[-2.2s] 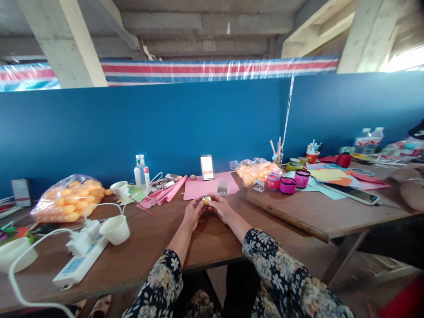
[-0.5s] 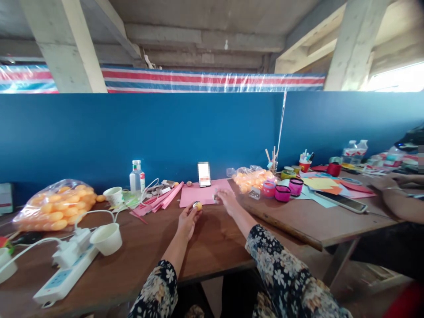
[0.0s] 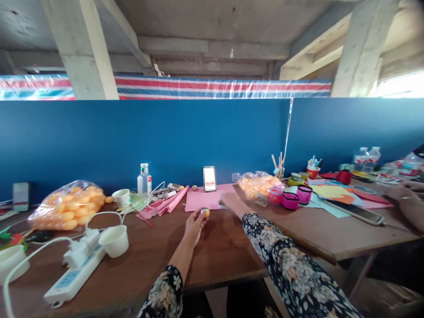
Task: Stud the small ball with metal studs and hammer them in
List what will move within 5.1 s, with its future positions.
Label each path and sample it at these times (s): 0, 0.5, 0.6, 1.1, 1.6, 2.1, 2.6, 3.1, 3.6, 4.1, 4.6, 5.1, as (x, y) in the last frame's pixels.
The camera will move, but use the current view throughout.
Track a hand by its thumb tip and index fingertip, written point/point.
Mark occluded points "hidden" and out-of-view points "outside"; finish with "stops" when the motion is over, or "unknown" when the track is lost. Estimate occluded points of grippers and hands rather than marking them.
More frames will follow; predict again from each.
right hand: (222, 204)/(223, 204) (220, 205)/(222, 204) (221, 205)/(222, 204) (221, 201)/(223, 200) (218, 207)/(218, 204) (214, 212)/(213, 212) (214, 214)/(214, 213) (213, 215)/(213, 214) (213, 215)/(213, 216) stops

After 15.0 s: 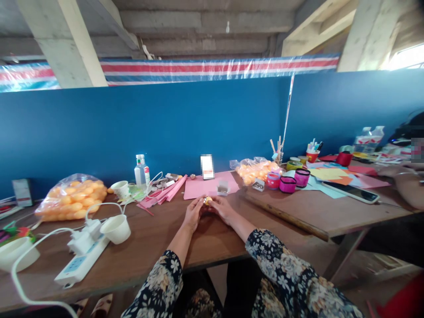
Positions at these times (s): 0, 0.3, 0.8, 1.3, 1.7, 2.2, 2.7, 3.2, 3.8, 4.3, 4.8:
left hand: (204, 200)/(206, 195) (203, 199)/(205, 197) (204, 200)/(204, 198) (205, 200)/(205, 198) (204, 201)/(204, 196) (205, 201)/(205, 196) (208, 203)/(207, 195) stops

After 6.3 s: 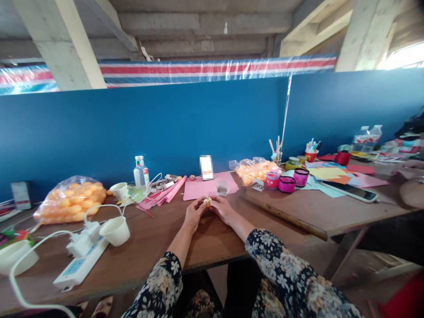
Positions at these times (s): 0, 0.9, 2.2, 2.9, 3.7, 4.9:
small yellow studded ball: (208, 202) (209, 202) (206, 199) (206, 200) (197, 199) (199, 199)
claw hammer with wooden handle: (280, 214) (280, 214) (280, 214) (280, 214) (280, 215) (245, 236)
left hand: (206, 204)/(206, 197) (206, 204)/(205, 198) (206, 204)/(204, 196) (205, 203)/(202, 195) (194, 198)/(195, 196) (196, 200)/(196, 196)
right hand: (210, 202)/(208, 199) (209, 203)/(207, 199) (209, 203)/(209, 193) (207, 204)/(208, 192) (255, 205)/(254, 198) (226, 215)/(229, 216)

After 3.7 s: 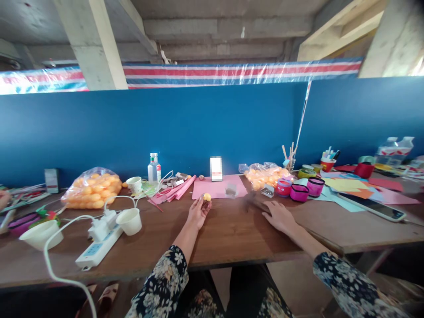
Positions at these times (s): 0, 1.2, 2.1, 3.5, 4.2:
claw hammer with wooden handle: (291, 223) (256, 240) (244, 244) stops
right hand: (264, 211)/(263, 203) (236, 217)/(238, 219) (224, 215)/(224, 215) (224, 215)/(226, 218) (227, 208)/(229, 214)

